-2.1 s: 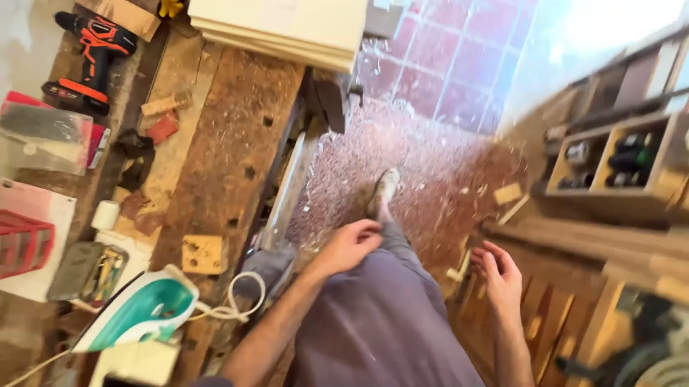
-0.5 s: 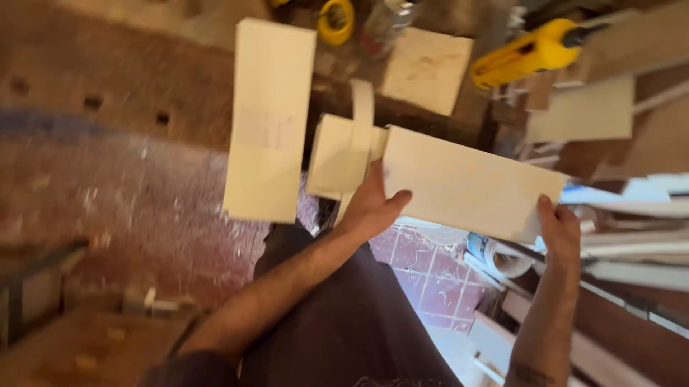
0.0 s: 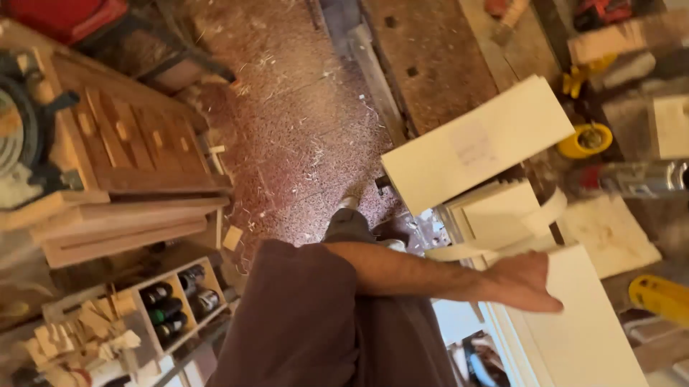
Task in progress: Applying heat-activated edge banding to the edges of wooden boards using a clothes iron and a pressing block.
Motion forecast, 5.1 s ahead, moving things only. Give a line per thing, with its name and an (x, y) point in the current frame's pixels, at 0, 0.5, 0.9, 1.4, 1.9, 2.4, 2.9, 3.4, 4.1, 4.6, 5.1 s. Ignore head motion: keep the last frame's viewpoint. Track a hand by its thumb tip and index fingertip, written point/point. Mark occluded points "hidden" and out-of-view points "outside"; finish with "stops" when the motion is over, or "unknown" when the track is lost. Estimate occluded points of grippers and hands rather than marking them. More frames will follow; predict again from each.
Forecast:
small stack of white boards: (576, 322) (458, 182) (157, 44) outside outside outside outside outside hidden hidden hidden
white laminated board: (477, 145) (477, 145) (477, 145) (477, 145) (477, 145) (477, 145) (477, 145) (477, 145) (477, 145) (477, 145) (487, 97)
left hand: (562, 308)/(545, 274) (340, 162)/(353, 126) (104, 39)/(120, 43) outside outside outside outside outside outside (243, 11)/(262, 14) outside

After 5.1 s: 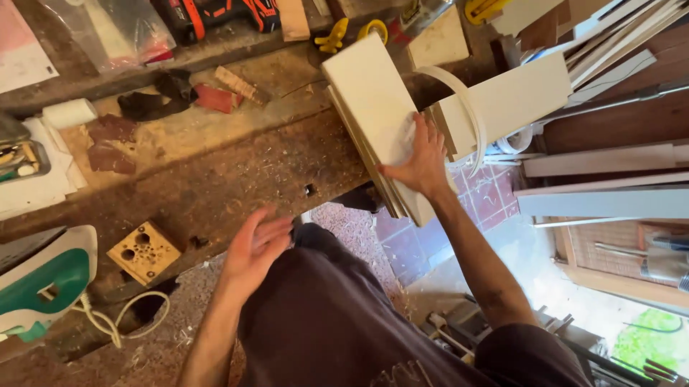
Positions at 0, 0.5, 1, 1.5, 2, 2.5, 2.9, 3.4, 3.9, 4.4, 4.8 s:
white laminated board: (381, 120) (280, 179) (267, 187) (251, 182) (239, 181) (239, 177) (243, 176) (236, 173) (244, 180) (249, 176) (240, 182)
white paper label: (405, 135) (405, 135) (307, 203) (387, 247) (281, 198) (280, 198) (284, 195) (286, 195) (291, 204) (343, 165) (307, 188)
left hand: (284, 240)/(275, 208) (286, 196)/(280, 180) (266, 214)/(267, 196) (219, 214)/(237, 191) (219, 214)/(238, 196) (214, 215)/(234, 200) (212, 211)/(234, 196) (212, 205)/(235, 197) (194, 202)/(227, 192) (224, 206)/(234, 190) (213, 223)/(229, 208)
right hand: (372, 172)/(413, 115) (313, 201)/(302, 149) (292, 186)/(293, 173) (347, 229)/(348, 230) (253, 233)/(238, 208) (245, 235)/(234, 211) (244, 232)/(238, 206) (235, 201)/(235, 197) (255, 222)/(248, 207) (288, 175)/(287, 135) (260, 188)/(260, 173)

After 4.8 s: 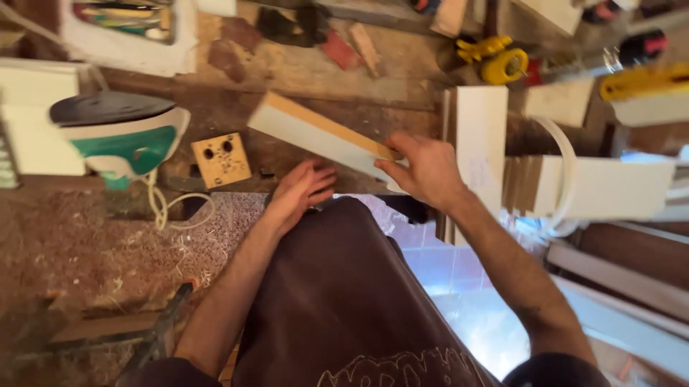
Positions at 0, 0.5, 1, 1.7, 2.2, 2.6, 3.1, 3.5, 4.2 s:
white laminated board: (332, 140) (345, 149) (331, 141) stops
white paper label: (394, 177) (367, 171) (389, 195) hidden hidden hidden (477, 349) hidden hidden
left hand: (311, 168)/(323, 160) (297, 193)/(305, 183) (402, 214)/(396, 166) (617, 366)/(623, 305) (591, 385)/(636, 357) outside outside/(588, 365) (507, 361)/(509, 337) (453, 330)/(455, 303)
right hand: (378, 161)/(385, 147) (355, 156)/(358, 146) (386, 166)/(384, 154) (587, 298)/(561, 287) (629, 377)/(617, 330) (612, 374)/(604, 342) (487, 343)/(481, 342) (485, 346)/(483, 336) (409, 284)/(404, 283)

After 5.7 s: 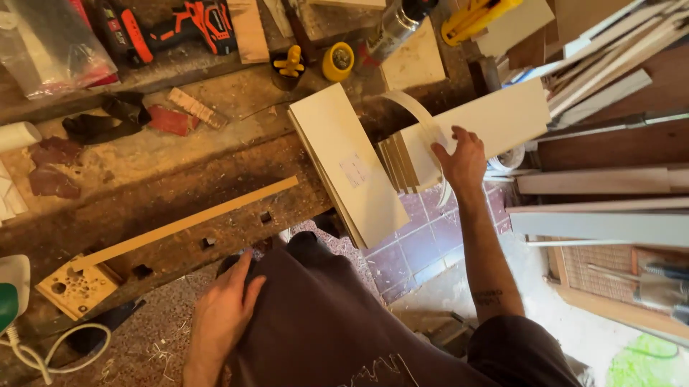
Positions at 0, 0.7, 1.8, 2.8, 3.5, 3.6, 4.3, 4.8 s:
white edge banding strip: (431, 127) (447, 99) (157, 239) (180, 224) (176, 228) (177, 227) (146, 242) (122, 250)
left hand: (262, 283)/(248, 251) (231, 271)/(217, 238) (50, 275)/(34, 276) (71, 264)/(61, 262) (68, 266)/(59, 264) (70, 266)/(60, 263) (68, 270)/(59, 269) outside
right hand: (436, 147)/(452, 132) (463, 127)/(469, 120) (257, 207)/(262, 197) (284, 180)/(284, 175) (292, 177)/(290, 177) (292, 177)/(289, 178) (165, 244)/(157, 244) (158, 242)/(154, 244)

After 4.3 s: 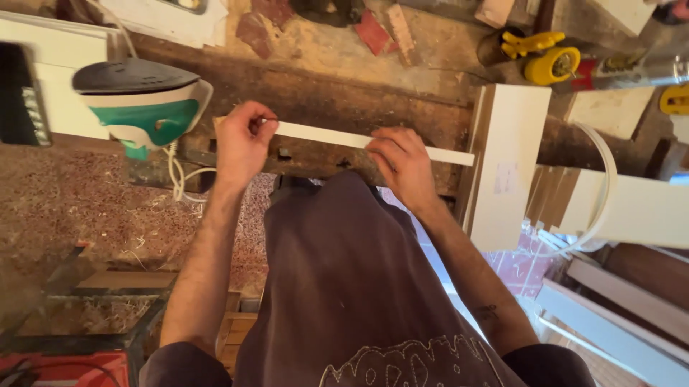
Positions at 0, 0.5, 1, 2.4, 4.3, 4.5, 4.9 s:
white edge banding strip: (366, 142) (367, 140) (371, 141) (385, 149) (307, 136) stops
teal and white clothes iron: (142, 105) (142, 105) (159, 82) (290, 136) (395, 144) (399, 150) (404, 150)
left hand: (277, 124)/(275, 119) (188, 149)/(184, 147) (153, 104)/(110, 88) (348, 159)/(353, 128) (477, 166)/(484, 153) stops
right hand: (373, 152)/(370, 149) (368, 147)/(367, 147) (368, 147)/(367, 148) (429, 157)/(427, 156) unknown

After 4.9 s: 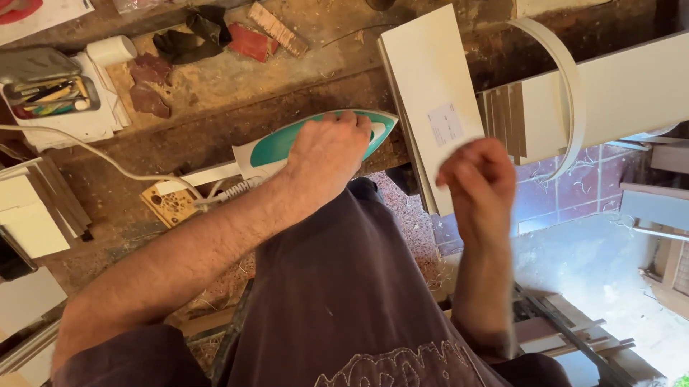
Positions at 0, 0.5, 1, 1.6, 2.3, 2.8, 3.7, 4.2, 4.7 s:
white laminated board: (209, 177) (208, 179) (207, 180) (211, 178) (198, 183) (332, 147) (278, 162) stops
teal and white clothes iron: (314, 143) (315, 145) (315, 145) (311, 147) (278, 157) (221, 174) (144, 199) stops
left hand: (349, 142)/(353, 130) (350, 147)/(354, 130) (352, 150)/(354, 132) (349, 144)/(352, 137) (316, 147)/(321, 142) (257, 167)/(259, 157) (189, 204)/(180, 175) stops
right hand: (459, 169)/(468, 163) (361, 150)/(364, 134) (361, 145)/(360, 136) (362, 142)/(360, 135) (356, 137)/(353, 130) (344, 139)/(339, 132) (338, 139)/(334, 134) stops

